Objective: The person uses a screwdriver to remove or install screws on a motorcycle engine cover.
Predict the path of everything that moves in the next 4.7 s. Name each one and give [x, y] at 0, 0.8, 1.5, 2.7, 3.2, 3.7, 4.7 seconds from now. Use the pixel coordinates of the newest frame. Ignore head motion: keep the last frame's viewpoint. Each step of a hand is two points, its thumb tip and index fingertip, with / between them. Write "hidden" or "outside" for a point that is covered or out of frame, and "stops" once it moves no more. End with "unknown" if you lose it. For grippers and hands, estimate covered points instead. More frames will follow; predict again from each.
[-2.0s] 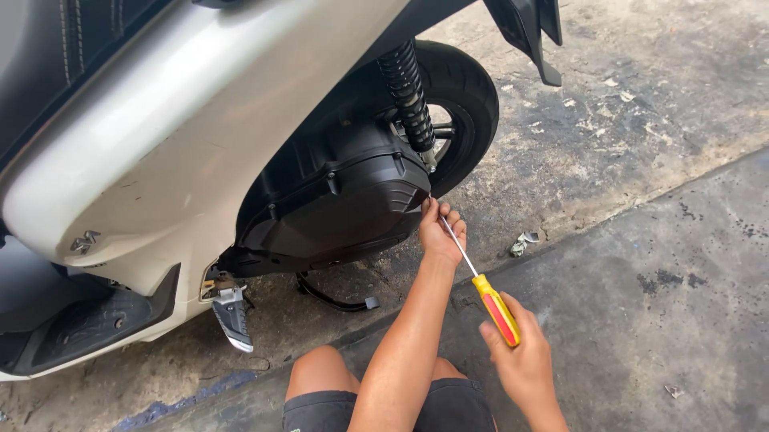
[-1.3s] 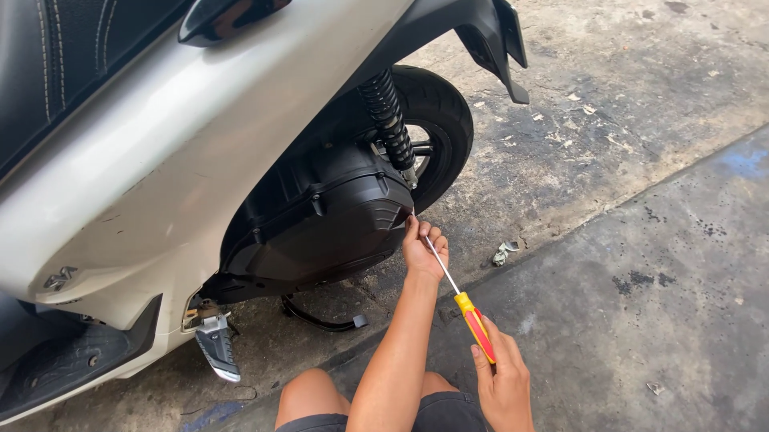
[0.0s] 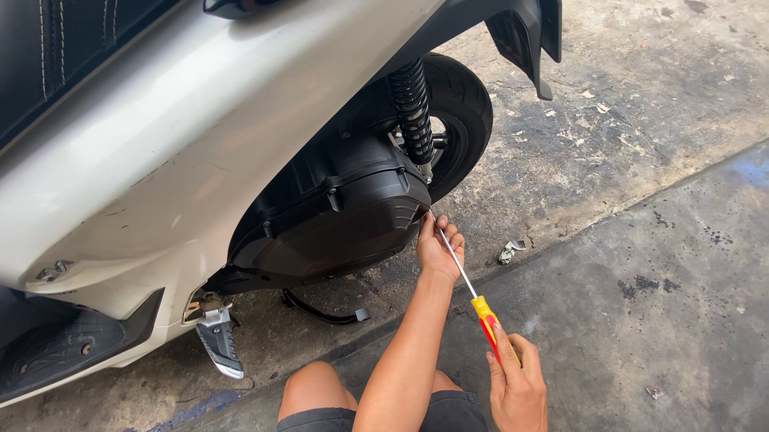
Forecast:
yellow and red screwdriver: [479, 305] [482, 303] [486, 301] [494, 298] [487, 298] stops
left hand: [428, 213]/[430, 214] [430, 211]/[433, 212] [444, 221]/[443, 204] [342, 288]/[327, 278] [335, 284]/[311, 269] [331, 282]/[308, 269] [319, 270]/[309, 268]
right hand: [493, 359]/[496, 327] [495, 349]/[505, 322] [510, 333]/[492, 318] [520, 338]/[511, 316] [506, 342]/[505, 320] stops

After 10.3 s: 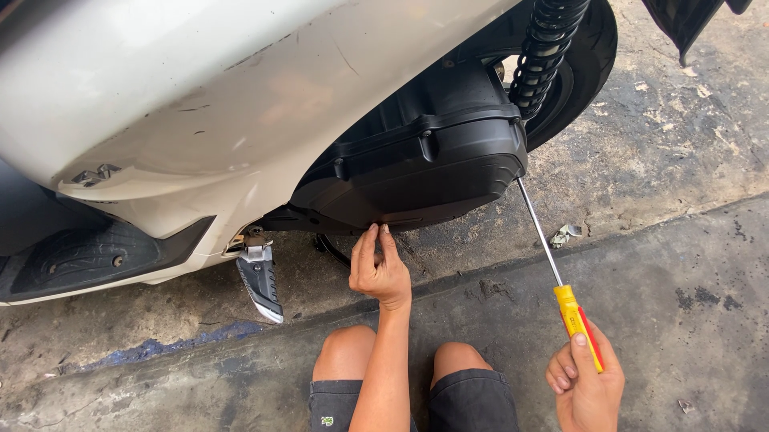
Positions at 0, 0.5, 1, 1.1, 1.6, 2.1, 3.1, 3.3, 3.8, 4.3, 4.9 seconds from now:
long metal screw: hidden hidden hidden hidden [379, 224] [378, 223] [380, 226] [379, 231] [425, 233] hidden hidden
left hand: [382, 227]/[374, 225] [382, 227]/[377, 226] [381, 228]/[373, 226] [381, 228]/[373, 225] [382, 228]/[377, 226] [381, 227]/[374, 224] [378, 230]/[373, 226] [376, 232]/[372, 229] [436, 253]/[437, 252] [463, 304]/[456, 299] [473, 303]/[476, 296]
right hand: [577, 339]/[578, 316] [578, 338]/[578, 316] [578, 337]/[576, 316] [577, 337]/[576, 316] [576, 338]/[575, 314] [578, 337]/[577, 316] [576, 340]/[575, 316] [577, 340]/[574, 318] [573, 338]/[572, 317] [554, 334]/[577, 308] [566, 337]/[580, 299]

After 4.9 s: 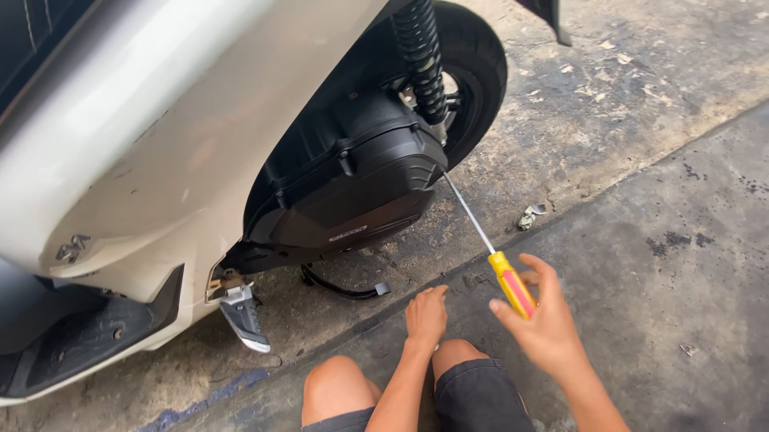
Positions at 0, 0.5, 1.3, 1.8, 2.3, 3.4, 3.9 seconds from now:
left hand: [444, 296]/[447, 289] [452, 194]/[443, 175] [443, 188]/[440, 189] [442, 185]/[440, 186] stops
right hand: [508, 299]/[514, 263] [530, 275]/[508, 274] [513, 306]/[519, 281] [538, 295]/[510, 287] [531, 287]/[515, 286] [523, 297]/[516, 287] [513, 310]/[526, 278]

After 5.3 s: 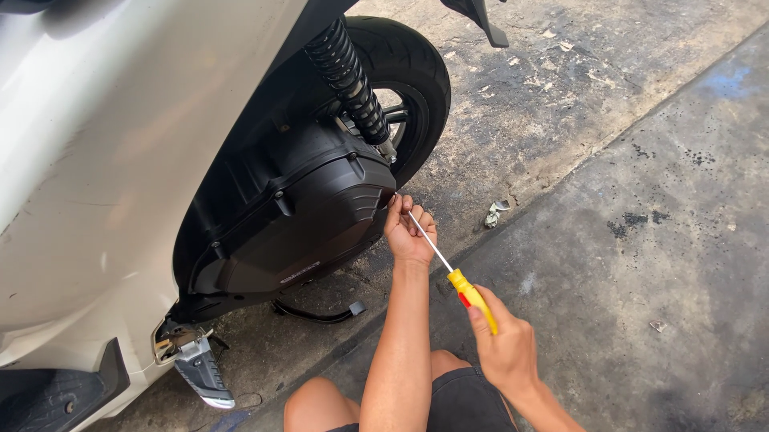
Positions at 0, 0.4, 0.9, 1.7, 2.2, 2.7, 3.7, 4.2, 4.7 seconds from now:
yellow and red screwdriver: [457, 277] [464, 269] [457, 274] [456, 377] [447, 355] [443, 348] [409, 346] [418, 350] [414, 352]
left hand: [395, 198]/[398, 203] [394, 195]/[397, 198] [394, 195]/[399, 199] [348, 304]/[337, 290] [349, 297]/[335, 281] [348, 302]/[332, 282] [331, 273]/[336, 259] [327, 280]/[319, 267] [304, 283]/[298, 270]
right hand: [480, 304]/[484, 289] [483, 299]/[478, 276] [464, 288]/[460, 269] [472, 404]/[466, 376] [471, 375]/[462, 355] [473, 364]/[454, 344] [424, 375]/[418, 347] [421, 386]/[422, 350] [418, 385]/[422, 350]

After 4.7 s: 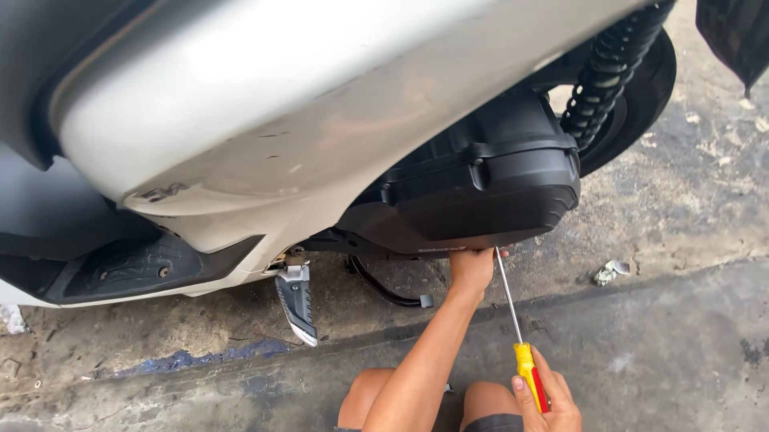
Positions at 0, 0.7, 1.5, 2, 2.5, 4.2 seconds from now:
yellow and red screwdriver: [523, 350] [536, 333] [551, 327] [546, 328] [556, 317] [542, 332]
left hand: [455, 232]/[453, 216] [371, 233]/[396, 223] [378, 233]/[404, 212] [509, 246]/[515, 238] [504, 236]/[512, 238] [507, 237]/[517, 243]
right hand: [516, 384]/[532, 353] [529, 372]/[549, 341] [553, 368]/[567, 344] [543, 377]/[565, 349] [593, 364]/[593, 342] [576, 381]/[552, 365]

